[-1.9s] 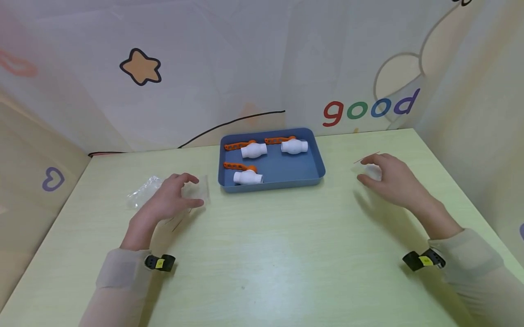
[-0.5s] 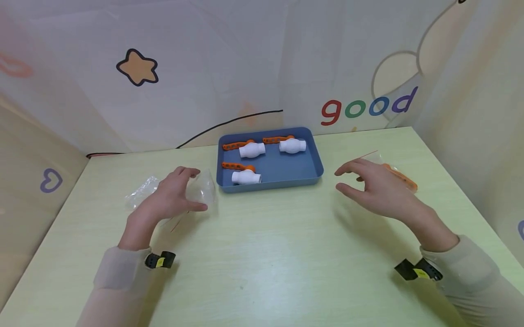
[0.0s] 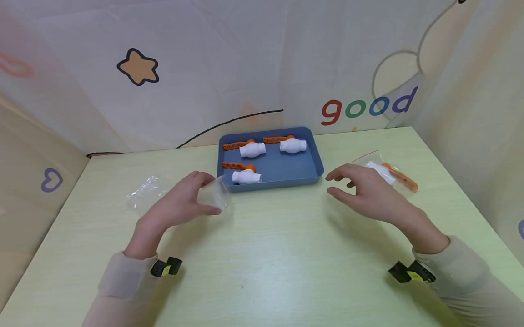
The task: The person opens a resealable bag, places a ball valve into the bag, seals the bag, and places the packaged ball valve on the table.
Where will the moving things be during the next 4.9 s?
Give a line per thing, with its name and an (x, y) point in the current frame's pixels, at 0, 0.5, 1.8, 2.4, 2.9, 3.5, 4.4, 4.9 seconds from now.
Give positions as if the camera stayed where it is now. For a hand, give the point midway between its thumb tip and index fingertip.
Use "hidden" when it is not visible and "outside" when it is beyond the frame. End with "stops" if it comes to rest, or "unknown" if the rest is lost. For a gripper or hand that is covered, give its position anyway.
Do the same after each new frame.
clear resealable plastic bag: (210, 193) (232, 198) (268, 213) (271, 213) (270, 213) (268, 211) stops
left hand: (222, 193) (243, 198) (275, 210) (273, 208) (272, 209) (271, 207) (266, 210) (273, 209)
right hand: (326, 184) (314, 195) (289, 212) (292, 208) (287, 206) (284, 205) (284, 207) (281, 209)

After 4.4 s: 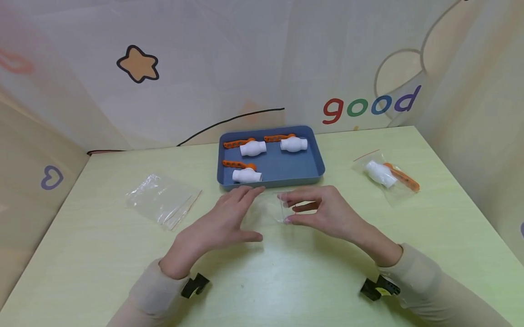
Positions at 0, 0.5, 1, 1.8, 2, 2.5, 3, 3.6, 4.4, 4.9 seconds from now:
clear resealable plastic bag: (265, 211) (266, 211) (266, 210) (264, 216) (264, 216) (262, 218) (261, 217) (260, 215) (253, 205) (246, 197)
white ball valve with orange handle: (245, 173) (245, 173) (245, 173) (245, 173) (245, 173) (244, 173) (247, 170) (252, 168) (267, 160) (282, 161)
left hand: (266, 209) (274, 208) (270, 207) (267, 213) (267, 214) (265, 215) (265, 214) (265, 212) (258, 203) (251, 195)
right hand: (285, 206) (282, 209) (289, 189) (266, 172) (262, 171) (258, 176) (260, 169) (263, 164) (280, 158) (296, 159)

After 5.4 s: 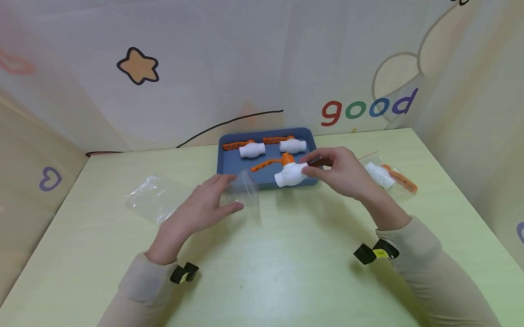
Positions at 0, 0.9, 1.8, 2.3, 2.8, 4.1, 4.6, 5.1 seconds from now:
clear resealable plastic bag: (239, 192) (247, 194) (252, 194) (253, 193) (256, 195) (260, 195) (262, 196) (265, 197)
white ball valve with orange handle: (287, 171) (277, 183) (273, 189) (270, 191) (266, 191) (265, 194) stops
left hand: (244, 190) (253, 193) (258, 195) (259, 192) (262, 192) (265, 196) (269, 195) (272, 196)
right hand: (302, 168) (292, 177) (288, 183) (286, 185) (282, 186) (279, 186) (282, 190) (282, 190)

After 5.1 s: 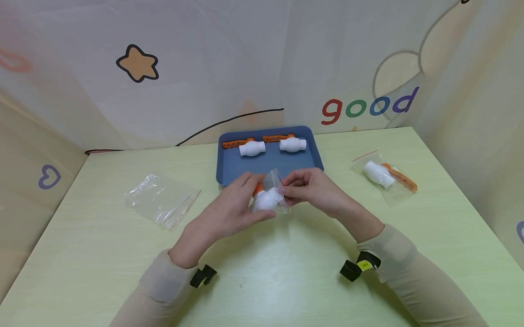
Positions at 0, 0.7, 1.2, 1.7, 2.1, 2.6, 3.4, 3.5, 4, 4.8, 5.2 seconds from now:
clear resealable plastic bag: (265, 195) (264, 191) (260, 186) (261, 190) (264, 198) (268, 201) (273, 203) (275, 203) (284, 193) stops
white ball valve with orange handle: (265, 196) (263, 192) (258, 188) (262, 190) (267, 196) (270, 199) (274, 201) (276, 201) (285, 189) stops
left hand: (272, 194) (270, 187) (266, 183) (268, 184) (264, 182) (269, 192) (271, 190) (270, 187) (273, 207) stops
right hand: (282, 189) (280, 182) (279, 186) (281, 182) (285, 179) (285, 178) (277, 187) (278, 186) (289, 173) stops

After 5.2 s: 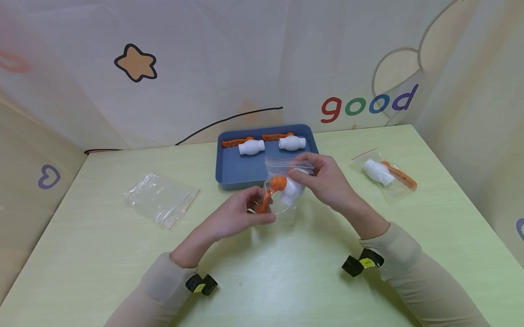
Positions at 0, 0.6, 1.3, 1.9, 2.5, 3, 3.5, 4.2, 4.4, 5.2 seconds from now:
clear resealable plastic bag: (282, 190) (281, 193) (277, 196) (273, 197) (271, 197) (277, 195) (277, 196) (275, 195) (277, 195) (279, 197)
white ball valve with orange handle: (287, 188) (285, 193) (282, 196) (277, 196) (276, 196) (279, 193) (280, 194) (278, 194) (279, 194) (281, 197)
left hand: (274, 208) (267, 178) (267, 179) (266, 180) (263, 180) (264, 179) (266, 181) (267, 180) (268, 180) (275, 184)
right hand: (289, 170) (286, 175) (284, 179) (285, 181) (293, 182) (295, 180) (295, 182) (288, 179) (288, 179) (288, 185)

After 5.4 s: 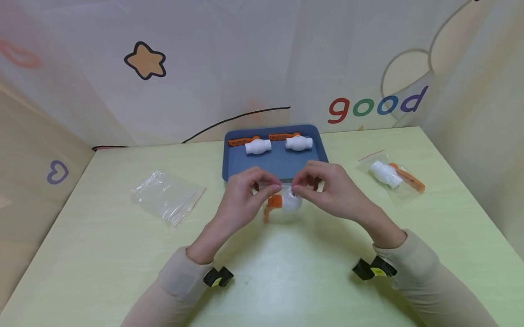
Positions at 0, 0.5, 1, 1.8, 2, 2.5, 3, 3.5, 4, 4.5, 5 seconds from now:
clear resealable plastic bag: (283, 200) (282, 205) (289, 207) (283, 204) (287, 204) (287, 209) (289, 195) (293, 197) (302, 199) (322, 197) (355, 195)
white ball valve with orange handle: (285, 201) (284, 205) (291, 208) (286, 204) (289, 204) (288, 207) (288, 194) (291, 196) (299, 198) (323, 195) (355, 194)
left hand: (281, 185) (283, 189) (290, 193) (285, 191) (288, 193) (284, 190) (275, 181) (277, 182) (285, 187) (282, 191) (272, 202)
right hand: (294, 188) (291, 191) (294, 194) (300, 191) (301, 193) (300, 185) (287, 194) (288, 196) (295, 198) (320, 195) (349, 194)

